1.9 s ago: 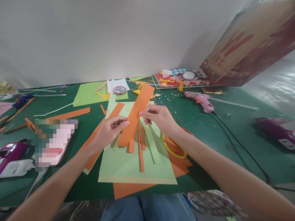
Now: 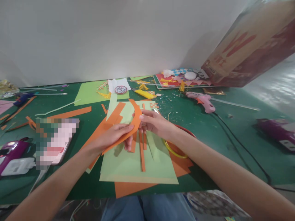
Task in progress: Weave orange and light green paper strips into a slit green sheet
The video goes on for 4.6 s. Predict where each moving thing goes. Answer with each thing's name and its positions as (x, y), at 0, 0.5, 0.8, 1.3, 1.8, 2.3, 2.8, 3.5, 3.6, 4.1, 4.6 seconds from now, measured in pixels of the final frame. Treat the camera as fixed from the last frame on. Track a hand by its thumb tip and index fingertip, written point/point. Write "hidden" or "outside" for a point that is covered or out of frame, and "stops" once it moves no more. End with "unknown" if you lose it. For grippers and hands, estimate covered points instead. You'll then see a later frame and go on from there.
wide orange paper strip: (131, 130) (131, 133) (131, 137) (131, 136) (125, 143) (126, 150) (125, 155) (125, 157) (125, 157) (123, 159) (123, 159)
left hand: (135, 125)/(131, 139) (137, 128)/(134, 139) (141, 133)/(139, 131) (145, 135)/(138, 139) (141, 130)/(138, 139) (141, 131)/(139, 143) (142, 132)/(139, 140) (141, 131)/(139, 143) (141, 131)/(139, 142) (140, 131)/(136, 146) (140, 130)/(136, 143)
right hand: (137, 117)/(136, 118) (138, 114)/(137, 113) (135, 119)/(137, 117) (136, 117)/(136, 118) (134, 118)/(138, 124) (130, 126)/(137, 128) (132, 122)/(138, 127) (131, 124)/(139, 128) (131, 125)/(139, 128) (132, 125)/(136, 128) (133, 119)/(138, 128)

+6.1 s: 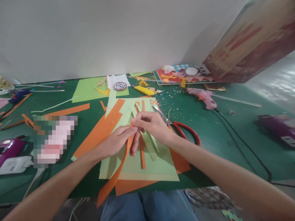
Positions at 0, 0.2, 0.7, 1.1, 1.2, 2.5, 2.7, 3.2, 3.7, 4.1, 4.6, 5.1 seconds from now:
wide orange paper strip: (122, 163) (123, 160) (124, 152) (127, 150) (127, 150) (131, 138) (132, 136) (133, 134) (135, 127) (136, 125) (138, 122) (138, 121)
left hand: (139, 127)/(137, 143) (139, 128)/(138, 144) (138, 128)/(137, 144) (140, 131)/(138, 147) (140, 131)/(138, 148) (139, 132)/(137, 148) (139, 133)/(137, 148) (139, 131)/(137, 147) (138, 131)/(137, 148) (138, 133)/(137, 148) (139, 131)/(137, 148) (139, 134)/(136, 149)
right hand: (130, 121)/(138, 127) (133, 116)/(141, 125) (129, 123)/(137, 128) (132, 119)/(143, 126) (132, 119)/(143, 125) (129, 126)/(141, 130) (130, 123)/(143, 128) (129, 126)/(141, 129) (130, 125)/(140, 129) (130, 125)/(142, 129) stops

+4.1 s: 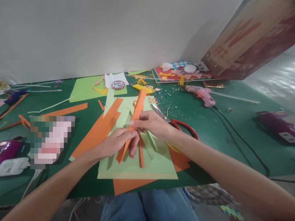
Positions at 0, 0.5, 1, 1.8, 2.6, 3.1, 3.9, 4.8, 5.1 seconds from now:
wide orange paper strip: (134, 124) (135, 121) (136, 120) (138, 115) (138, 114) (138, 112) (141, 106) (143, 102) (142, 101)
right hand: (127, 124)/(140, 128) (129, 122)/(141, 127) (128, 124)/(141, 128) (129, 123)/(137, 128) (128, 125)/(136, 132) (128, 126)/(134, 132) (130, 122)/(134, 126) stops

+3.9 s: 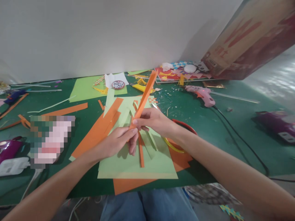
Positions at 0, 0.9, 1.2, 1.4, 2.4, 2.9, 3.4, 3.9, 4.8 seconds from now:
wide orange paper strip: (142, 106) (143, 101) (143, 101) (143, 100) (146, 97) (146, 97) (144, 97) (139, 95) (147, 96)
left hand: (137, 128)/(134, 143) (139, 129)/(134, 146) (138, 128)/(134, 143) (137, 127)/(135, 142) (136, 129)/(134, 146) (136, 130)/(135, 145) (136, 128)/(136, 140) (132, 125)/(135, 137) (134, 128)/(136, 140)
right hand: (130, 122)/(134, 126) (131, 123)/(133, 126) (130, 123)/(134, 126) (130, 122)/(135, 125) (130, 120)/(138, 125) (131, 119)/(140, 124) (129, 123)/(136, 128) (130, 124)/(137, 126) (132, 122)/(140, 125)

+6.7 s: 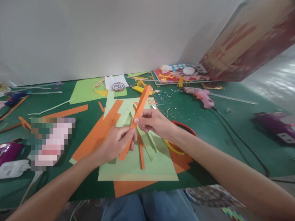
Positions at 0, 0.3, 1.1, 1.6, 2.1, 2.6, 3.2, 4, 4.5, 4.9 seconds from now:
wide orange paper strip: (136, 121) (135, 123) (133, 129) (130, 136) (127, 142) (125, 144) (124, 150) stops
wide light green paper strip: (144, 137) (144, 137) (144, 137) (144, 137) (144, 137) (144, 137) (135, 138) (127, 139) stops
right hand: (133, 120)/(143, 124) (132, 123)/(139, 127) (135, 120)/(145, 123) (132, 124)/(140, 127) (132, 124)/(141, 127) (132, 123)/(141, 124) (132, 123)/(139, 127) (129, 128)/(139, 130) (129, 126)/(139, 129) (131, 124)/(143, 125)

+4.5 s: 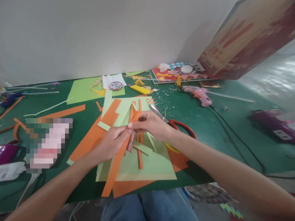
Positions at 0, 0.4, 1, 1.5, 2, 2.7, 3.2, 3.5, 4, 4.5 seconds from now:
wide orange paper strip: (120, 153) (120, 153) (115, 156) (114, 154) (113, 157) (113, 156) (127, 159) (142, 166) (142, 155) (137, 143)
left hand: (131, 129)/(131, 145) (132, 129)/(132, 142) (132, 129)/(128, 144) (130, 126)/(128, 140) (132, 130)/(129, 144) (133, 129)/(128, 144) (133, 126)/(137, 141) (132, 122)/(129, 133) (122, 117)/(120, 127) (126, 117)/(123, 128)
right hand: (126, 126)/(136, 129) (128, 124)/(141, 125) (129, 122)/(139, 124) (133, 113)/(138, 116) (133, 130)/(135, 131) (141, 120)/(142, 119) (131, 121)/(135, 122) (134, 129)/(135, 129) (130, 129)/(135, 130) (131, 127)/(135, 128)

